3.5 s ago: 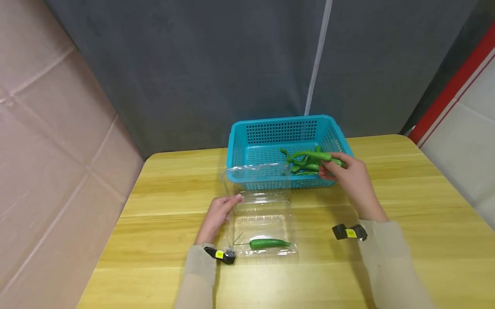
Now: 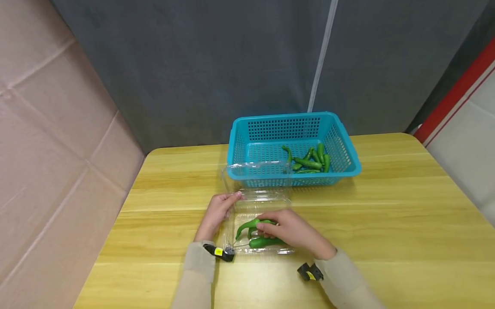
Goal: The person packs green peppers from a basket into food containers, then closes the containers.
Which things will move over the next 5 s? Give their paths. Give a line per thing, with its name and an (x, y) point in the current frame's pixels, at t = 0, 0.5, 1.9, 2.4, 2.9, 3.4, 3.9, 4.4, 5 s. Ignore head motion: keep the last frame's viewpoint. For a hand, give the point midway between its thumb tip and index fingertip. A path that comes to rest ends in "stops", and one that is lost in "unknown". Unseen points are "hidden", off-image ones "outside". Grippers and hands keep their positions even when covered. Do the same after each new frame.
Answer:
right hand: (255, 227) (255, 221) (261, 234) (261, 236) (263, 238) (260, 233) (259, 226) (267, 216) (274, 209)

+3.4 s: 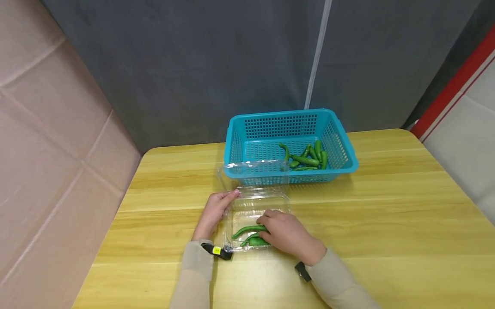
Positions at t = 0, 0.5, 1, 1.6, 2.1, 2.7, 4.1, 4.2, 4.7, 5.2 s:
right hand: (258, 232) (257, 224) (264, 214) (271, 207) (281, 199) (293, 191) (316, 162) (315, 161) (308, 161) (300, 166)

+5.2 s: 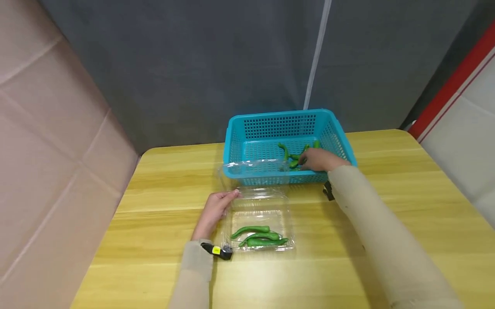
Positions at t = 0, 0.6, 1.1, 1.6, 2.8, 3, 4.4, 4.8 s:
pair of green peppers: hidden hidden (299, 159) (302, 155) (309, 146) (309, 145) (312, 154) (313, 160)
right hand: (300, 167) (300, 166) (301, 163) (304, 155) (309, 145) (309, 143) (315, 148) (318, 156)

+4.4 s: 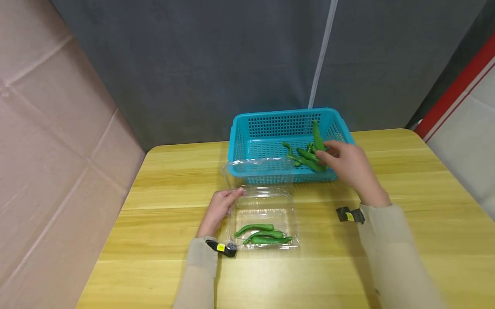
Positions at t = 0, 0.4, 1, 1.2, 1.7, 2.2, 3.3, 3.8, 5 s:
pair of green peppers: (317, 154) (318, 159) (317, 168) (318, 168) (321, 171) (329, 173) (285, 195) (264, 206) (257, 218)
right hand: (320, 148) (323, 155) (323, 166) (325, 165) (331, 168) (341, 170) (290, 192) (268, 205) (260, 222)

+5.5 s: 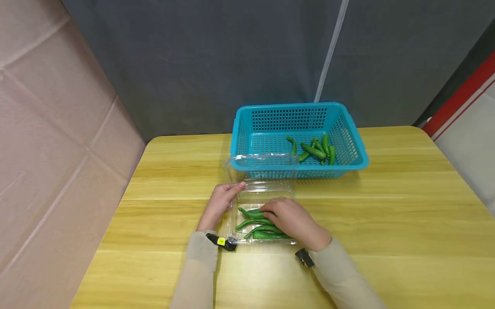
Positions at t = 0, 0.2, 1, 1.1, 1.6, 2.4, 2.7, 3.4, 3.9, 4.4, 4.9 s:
right hand: (261, 214) (261, 215) (262, 217) (262, 218) (261, 215) (267, 205) (277, 198) (301, 182) (309, 172) (325, 163) (325, 162)

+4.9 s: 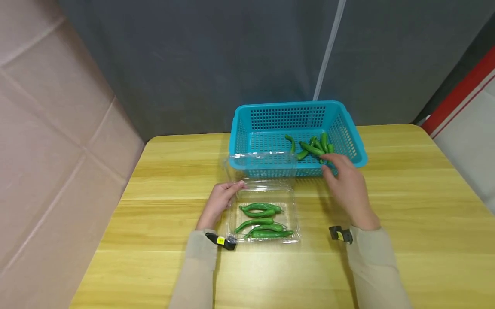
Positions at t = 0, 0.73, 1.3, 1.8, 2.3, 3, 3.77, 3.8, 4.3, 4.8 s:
small bunch of green peppers: (313, 150) (313, 150) (313, 150) (313, 150) (312, 151) (309, 151) (306, 150) (306, 149) (309, 138) (310, 135)
right hand: (324, 161) (323, 156) (321, 151) (317, 151) (317, 154) (311, 156) (313, 152) (313, 151) (314, 141) (312, 139)

